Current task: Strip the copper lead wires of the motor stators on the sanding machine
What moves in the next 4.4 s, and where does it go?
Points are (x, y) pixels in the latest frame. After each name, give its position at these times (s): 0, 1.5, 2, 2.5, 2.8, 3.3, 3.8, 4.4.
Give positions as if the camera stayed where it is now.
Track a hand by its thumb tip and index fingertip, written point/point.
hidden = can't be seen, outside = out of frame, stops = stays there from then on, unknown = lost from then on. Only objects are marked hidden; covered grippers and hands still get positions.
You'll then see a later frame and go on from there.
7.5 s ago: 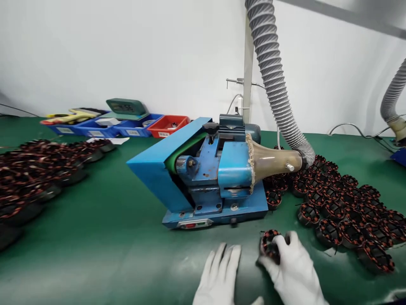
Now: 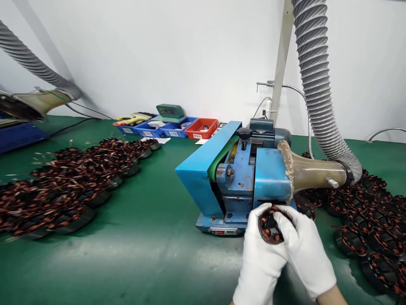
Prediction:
black stator with copper windings: (271, 226) (283, 301) outside (277, 302) (271, 244) (273, 256) (278, 277) (271, 228)
right hand: (280, 221)/(269, 221) (293, 280)/(284, 241) (290, 276)/(284, 289) (315, 235)/(306, 242) (271, 234)/(263, 222) (271, 237)/(264, 227) (290, 232)/(284, 232) (274, 212)/(263, 209)

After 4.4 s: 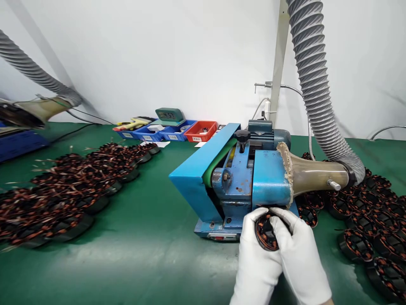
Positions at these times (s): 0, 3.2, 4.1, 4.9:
black stator with copper windings: (271, 231) (262, 287) outside (272, 233)
left hand: (284, 230)/(265, 211) (262, 277)/(276, 258) (279, 260)/(281, 268) (278, 232)/(267, 217)
right hand: (274, 214)/(263, 212) outside/(306, 268) (301, 275)/(301, 257) (274, 221)/(267, 214)

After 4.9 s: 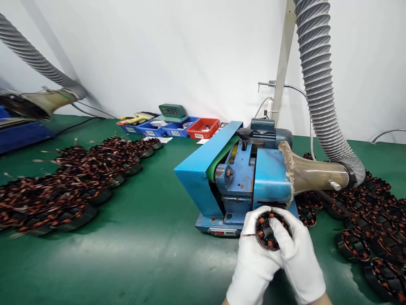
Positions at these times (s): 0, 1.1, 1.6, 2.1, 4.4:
black stator with copper windings: (271, 230) (272, 280) (272, 289) (275, 278) (280, 298)
left hand: (277, 230)/(267, 214) (267, 260)/(274, 243) unknown
right hand: (274, 219)/(267, 212) (278, 263)/(274, 250) (301, 258)/(291, 252) (289, 247)/(286, 232) (282, 256)/(280, 255)

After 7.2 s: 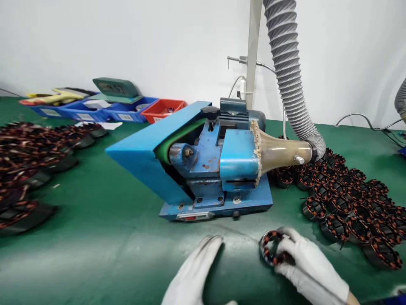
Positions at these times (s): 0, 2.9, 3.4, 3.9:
black stator with copper windings: (276, 249) (251, 275) (246, 275) (244, 258)
right hand: (281, 262)/(272, 256) (254, 235)/(255, 237) (254, 248)/(258, 227) (245, 241)/(246, 220)

